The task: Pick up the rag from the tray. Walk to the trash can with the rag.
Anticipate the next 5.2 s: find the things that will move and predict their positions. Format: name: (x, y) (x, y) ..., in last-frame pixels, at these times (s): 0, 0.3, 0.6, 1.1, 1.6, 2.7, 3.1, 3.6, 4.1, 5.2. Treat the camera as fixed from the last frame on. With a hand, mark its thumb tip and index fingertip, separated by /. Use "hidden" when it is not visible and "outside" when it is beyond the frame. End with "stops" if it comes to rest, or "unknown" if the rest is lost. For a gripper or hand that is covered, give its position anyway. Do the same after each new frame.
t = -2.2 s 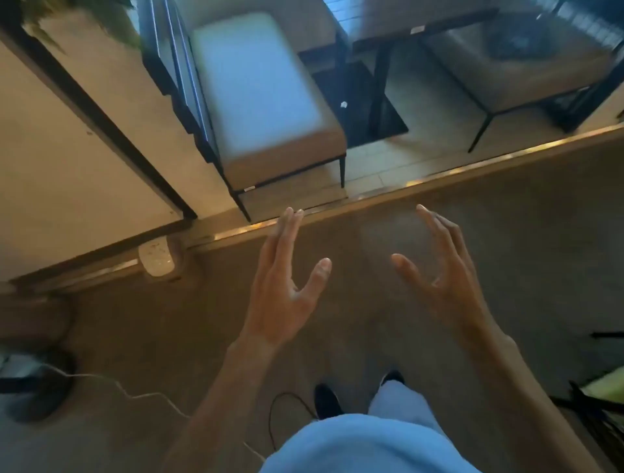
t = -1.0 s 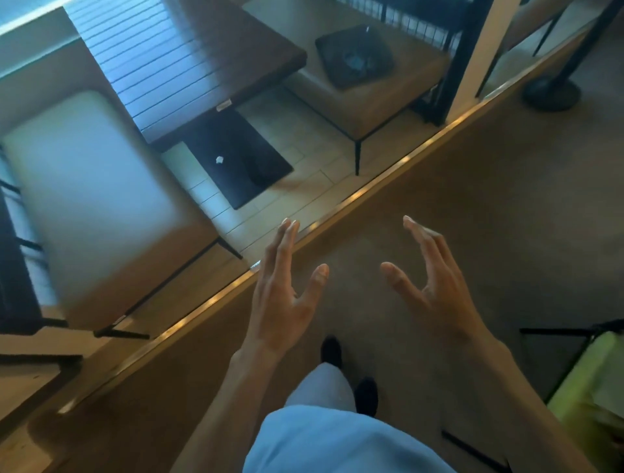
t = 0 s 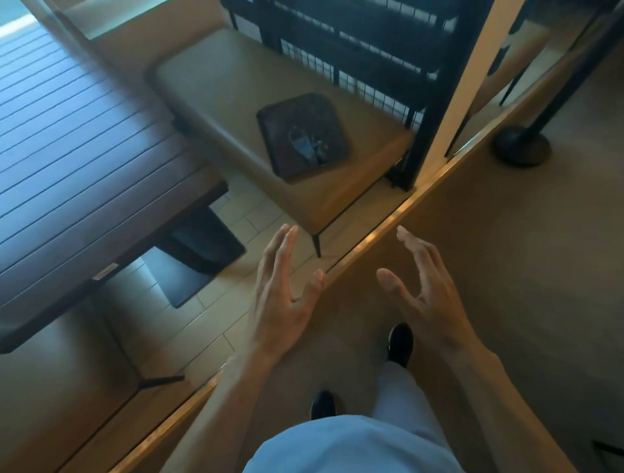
blue-gray rag: (308, 146) (308, 146) (308, 146) (308, 146) (308, 146) (304, 101) (310, 35) (317, 36) (265, 175) outside
left hand: (323, 272)/(296, 226) (366, 191)/(340, 154) (370, 142)/(345, 116) (328, 107)/(307, 90) (304, 114)/(290, 103) (301, 105)/(298, 102) (298, 25)/(293, 28) (294, 15)/(277, 25) (233, 165)/(216, 173) outside
right hand: (384, 273)/(399, 227) (423, 171)/(424, 142) (423, 106)/(418, 89) (359, 78)/(358, 70) (317, 109)/(314, 106) (309, 98)/(306, 94) (307, 22)/(300, 23) (294, 10)/(284, 8) (227, 150)/(211, 155) outside

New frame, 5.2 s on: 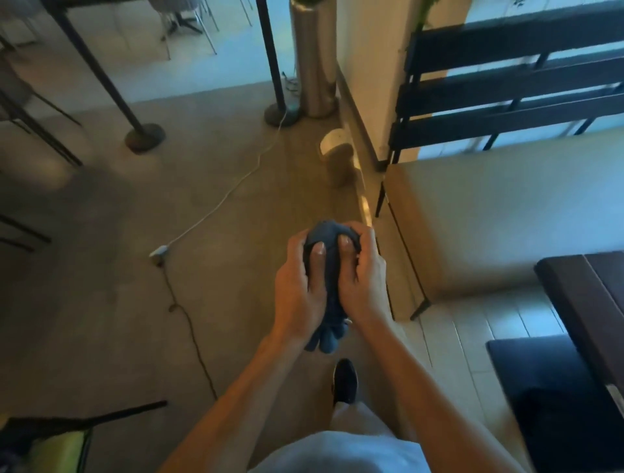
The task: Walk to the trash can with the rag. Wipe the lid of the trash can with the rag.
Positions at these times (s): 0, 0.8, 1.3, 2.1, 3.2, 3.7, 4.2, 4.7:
blue-gray rag: (331, 280) (270, 119) (242, 64) (268, 11) (277, 12) (266, 25) (282, 41) (307, 94)
left hand: (320, 247)/(324, 235) (259, 92)/(263, 93) (235, 42)/(240, 44) outside (284, 3)/(287, 7) (269, 19)/(279, 16) (286, 36)/(295, 32) (307, 89)/(316, 90)
right hand: (346, 238)/(342, 232) (279, 93)/(277, 89) (251, 43)/(249, 39) outside (291, 10)/(294, 9) (277, 25)/(281, 26) (292, 43)/(296, 45) (313, 94)/(316, 95)

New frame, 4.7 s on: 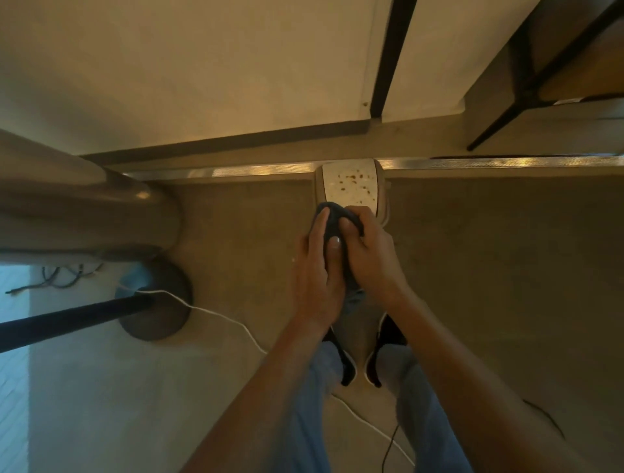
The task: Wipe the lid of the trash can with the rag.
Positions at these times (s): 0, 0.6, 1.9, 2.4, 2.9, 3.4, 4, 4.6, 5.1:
blue-gray rag: (343, 244) (329, 208) (335, 196) (328, 195) (328, 206) (325, 202) (331, 207) (324, 203) (331, 205)
left hand: (335, 240)/(324, 210) (324, 202)/(316, 187) (331, 190)/(329, 177) (334, 193)/(328, 180) (325, 181)/(329, 173) (327, 164)/(331, 164) (342, 169)/(346, 165) (328, 161)/(330, 158) (346, 161)/(346, 157)
right hand: (346, 221)/(341, 213) (361, 180)/(358, 174) (365, 162)/(359, 163) stops

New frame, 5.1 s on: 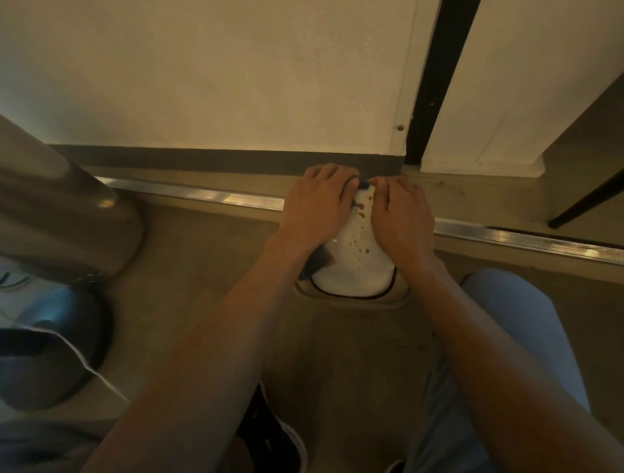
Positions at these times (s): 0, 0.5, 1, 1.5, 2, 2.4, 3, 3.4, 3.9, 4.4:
blue-gray rag: (318, 249) (317, 236) (316, 229) (319, 233) (318, 235) (313, 245) (312, 243) (314, 241) (314, 243) (311, 249)
left hand: (352, 178)/(355, 177) (327, 212)/(334, 208) (322, 229)/(323, 207) (325, 240)/(323, 214) (330, 197)/(332, 186) (323, 195)/(325, 185) (316, 214)/(315, 192) (317, 223)/(313, 198) (322, 175)/(326, 174) (327, 184)/(337, 178)

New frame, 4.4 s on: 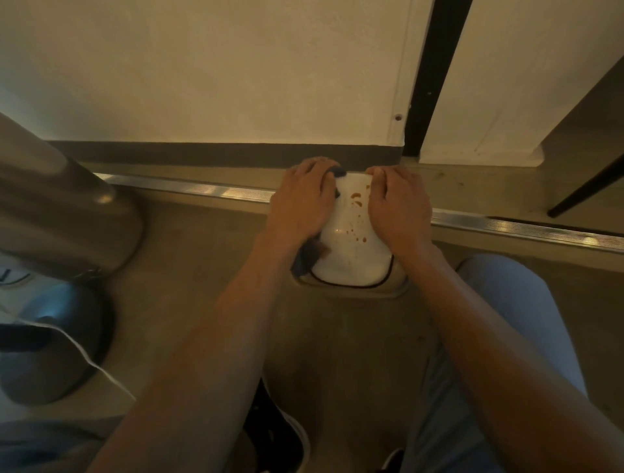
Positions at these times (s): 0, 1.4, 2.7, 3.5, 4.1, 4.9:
blue-gray rag: (310, 239) (317, 219) (321, 217) (315, 234) (310, 237) (309, 230)
left hand: (326, 173)/(336, 168) (321, 223)/(320, 199) (328, 206)/(338, 186) (324, 178)/(327, 169) (312, 170)/(316, 164) (343, 172)/(348, 171)

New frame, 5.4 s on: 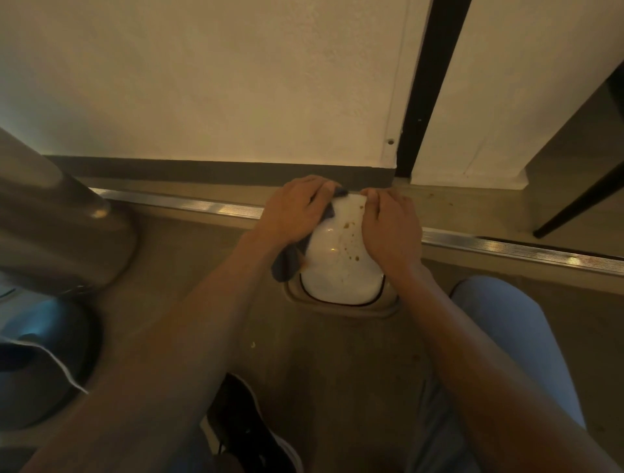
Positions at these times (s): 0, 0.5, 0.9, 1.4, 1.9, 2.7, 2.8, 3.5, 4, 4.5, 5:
blue-gray rag: (295, 244) (300, 244) (301, 244) (304, 246) (307, 248) (306, 244) (321, 215) (296, 242) (298, 246) (306, 235) (304, 245)
left hand: (329, 182)/(339, 189) (322, 170)/(325, 192) (322, 180)/(335, 190) (320, 182)/(324, 193) (340, 182)/(343, 189) (335, 181)/(337, 194) (350, 188)/(356, 191) (315, 186)/(324, 190) (313, 183)/(322, 190) (320, 194)/(333, 191) (314, 193)/(324, 189)

